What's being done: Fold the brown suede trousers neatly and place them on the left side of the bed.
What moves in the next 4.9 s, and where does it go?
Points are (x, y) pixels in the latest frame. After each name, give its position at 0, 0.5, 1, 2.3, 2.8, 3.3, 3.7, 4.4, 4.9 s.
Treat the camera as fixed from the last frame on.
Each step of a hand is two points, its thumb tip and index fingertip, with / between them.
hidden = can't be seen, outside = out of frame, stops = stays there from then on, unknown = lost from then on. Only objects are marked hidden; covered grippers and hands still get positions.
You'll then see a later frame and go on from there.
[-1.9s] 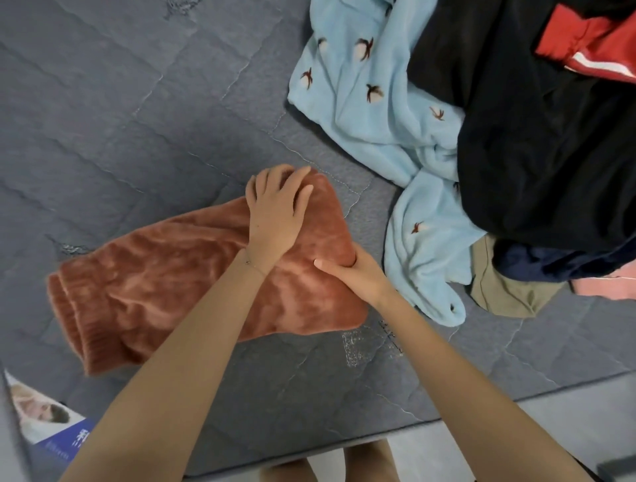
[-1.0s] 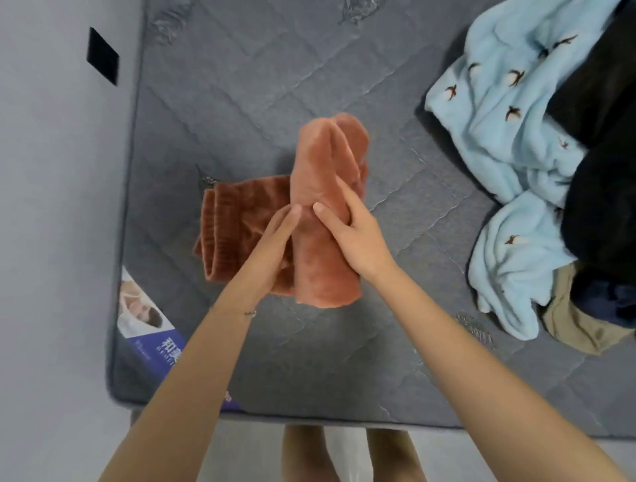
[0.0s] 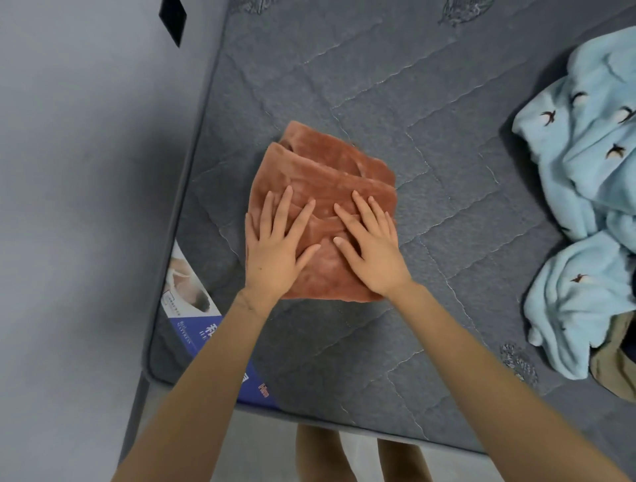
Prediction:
brown suede trousers: (323, 214) (319, 220) (340, 235) (328, 234) (322, 233) (260, 286) (243, 325) (239, 336) (226, 329)
left hand: (319, 245)/(309, 206) (300, 230)/(258, 218) (332, 197)/(313, 180) (267, 259)/(252, 251) (265, 213)/(265, 227) (179, 269)/(200, 260) (178, 299)/(195, 292) (178, 310)/(165, 290) (418, 383)/(401, 333)
right hand: (335, 237)/(336, 206) (335, 200)/(360, 170) (367, 232)/(377, 259) (376, 237)/(409, 227) (362, 215)/(370, 207) (316, 278)/(315, 261) (291, 326)/(298, 312) (293, 339)/(319, 331) (486, 436)/(516, 379)

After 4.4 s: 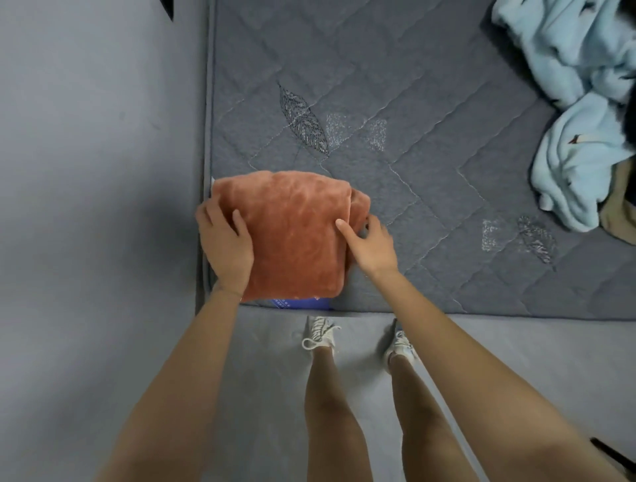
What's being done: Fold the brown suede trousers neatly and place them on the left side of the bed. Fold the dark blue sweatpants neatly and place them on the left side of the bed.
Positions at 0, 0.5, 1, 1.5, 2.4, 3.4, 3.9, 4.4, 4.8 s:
brown suede trousers: (288, 235) (325, 223) stops
dark blue sweatpants with white stripes: hidden outside outside outside outside outside outside (572, 110) (498, 159)
left hand: (235, 213)/(219, 201) (451, 211)/(429, 179) outside outside outside outside outside outside (490, 142)/(474, 131)
right hand: (337, 220)/(355, 221) (516, 235)/(533, 190) outside outside outside outside outside outside (609, 160)/(605, 163)

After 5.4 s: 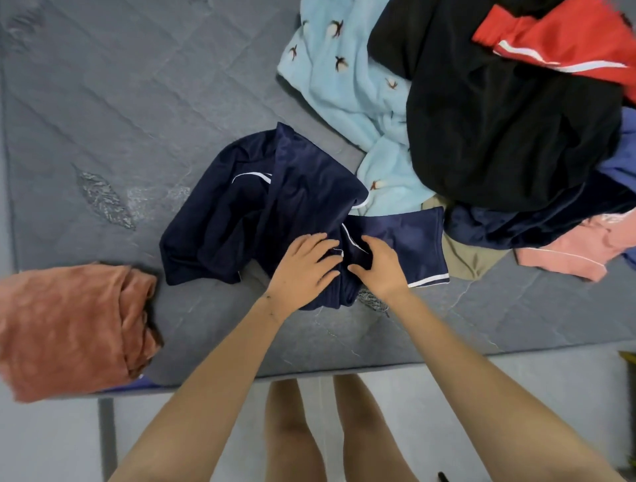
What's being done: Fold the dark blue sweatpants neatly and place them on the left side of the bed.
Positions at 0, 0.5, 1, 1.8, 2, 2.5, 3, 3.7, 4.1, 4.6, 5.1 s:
dark blue sweatpants with white stripes: (298, 214) (297, 216) (247, 252) hidden hidden hidden hidden hidden hidden hidden hidden
left hand: (334, 269)/(336, 257) (311, 271)/(310, 259) (211, 187)/(197, 184) unknown
right hand: (348, 267)/(362, 237) (357, 256)/(362, 251) (320, 199)/(308, 199) unknown

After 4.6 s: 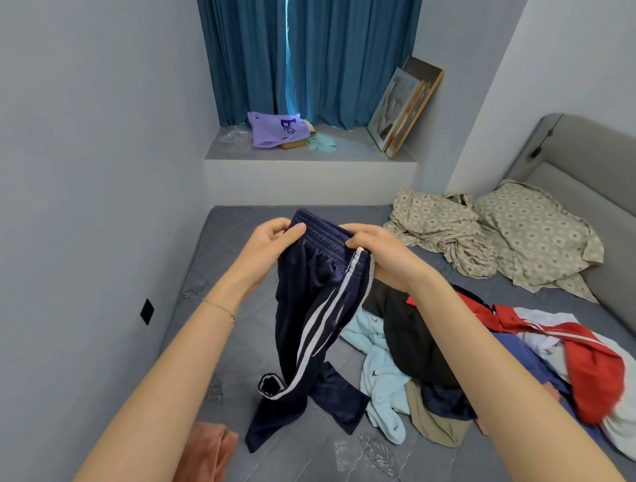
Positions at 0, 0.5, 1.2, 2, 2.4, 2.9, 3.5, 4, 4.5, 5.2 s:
dark blue sweatpants with white stripes: (310, 318) (312, 317) (290, 302) (334, 311) (362, 340) (430, 361) (423, 367) (394, 375) (394, 375) (386, 381)
left hand: (306, 226)/(310, 235) (302, 244)/(315, 245) (273, 228)/(285, 236) (327, 284)/(329, 276) (347, 279)/(332, 290) (428, 316)/(424, 323) (428, 326)/(425, 323) (388, 353)/(381, 339) (301, 373)/(297, 355) (285, 415)/(279, 421)
right hand: (346, 247)/(322, 236) (325, 239)/(327, 242) (331, 221)/(327, 219) (386, 236)/(381, 235) (429, 281)/(428, 283) (496, 320)/(497, 327) (485, 337)/(500, 327) (422, 345)/(430, 326) (341, 366)/(350, 345) (325, 398)/(328, 371)

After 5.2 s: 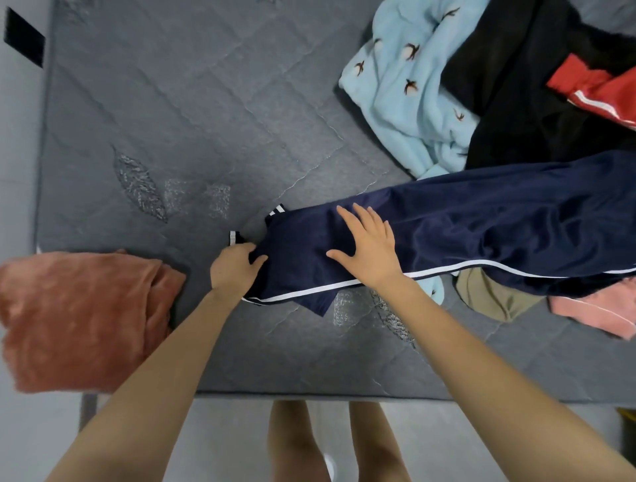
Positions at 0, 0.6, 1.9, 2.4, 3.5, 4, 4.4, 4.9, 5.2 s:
dark blue sweatpants with white stripes: (437, 229) (475, 224) (528, 196) (528, 188) (479, 201) (469, 189) (466, 190) (467, 194) (454, 203)
left hand: (264, 255)/(253, 260) (322, 204)/(318, 198) (501, 111)/(502, 88) (355, 192)/(352, 163) (275, 210)/(275, 216) (265, 180)/(268, 183) (240, 188)/(234, 194) (237, 199)/(230, 176) (255, 264)/(253, 240)
right hand: (329, 248)/(342, 204) (332, 225)/(349, 219) (608, 101)/(632, 77) (419, 182)/(433, 147) (330, 202)/(339, 189) (292, 191)/(288, 190) (311, 164)/(319, 173) (322, 210)/(328, 189) (320, 243)/(322, 222)

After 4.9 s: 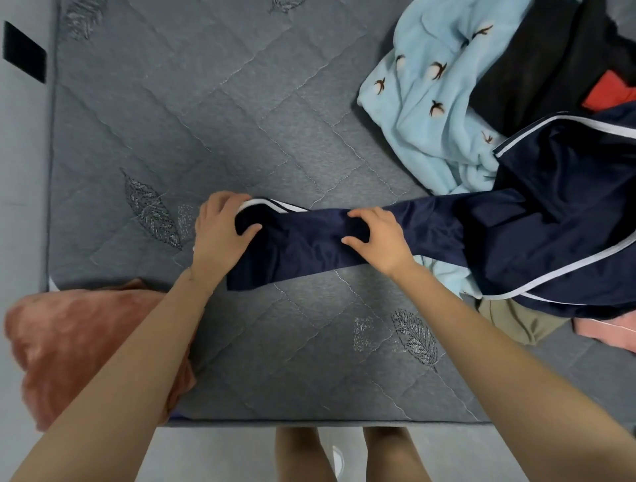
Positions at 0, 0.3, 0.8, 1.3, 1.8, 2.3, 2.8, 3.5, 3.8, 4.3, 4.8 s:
dark blue sweatpants with white stripes: (502, 229) (483, 232) (463, 231) (493, 245) (439, 220) (432, 215) (464, 221) (463, 228) (495, 212) (500, 217) (511, 214)
left hand: (256, 228)/(248, 204) (273, 290)/(270, 265) (247, 256)/(251, 254) (240, 213)/(235, 213) (201, 185)/(209, 175) (225, 162)/(227, 140) (319, 198)/(324, 171) (451, 210)/(440, 214) (444, 140)/(438, 146) (496, 177)/(495, 175) (476, 159)/(477, 170)
right hand: (344, 237)/(349, 215) (340, 269)/(341, 246) (345, 252)/(348, 251) (352, 205)/(356, 205) (346, 165)/(346, 166) (340, 162)/(342, 156) (370, 200)/(382, 172) (515, 185)/(521, 151) (531, 187)/(590, 126) (551, 181)/(570, 170) (490, 224)/(492, 203)

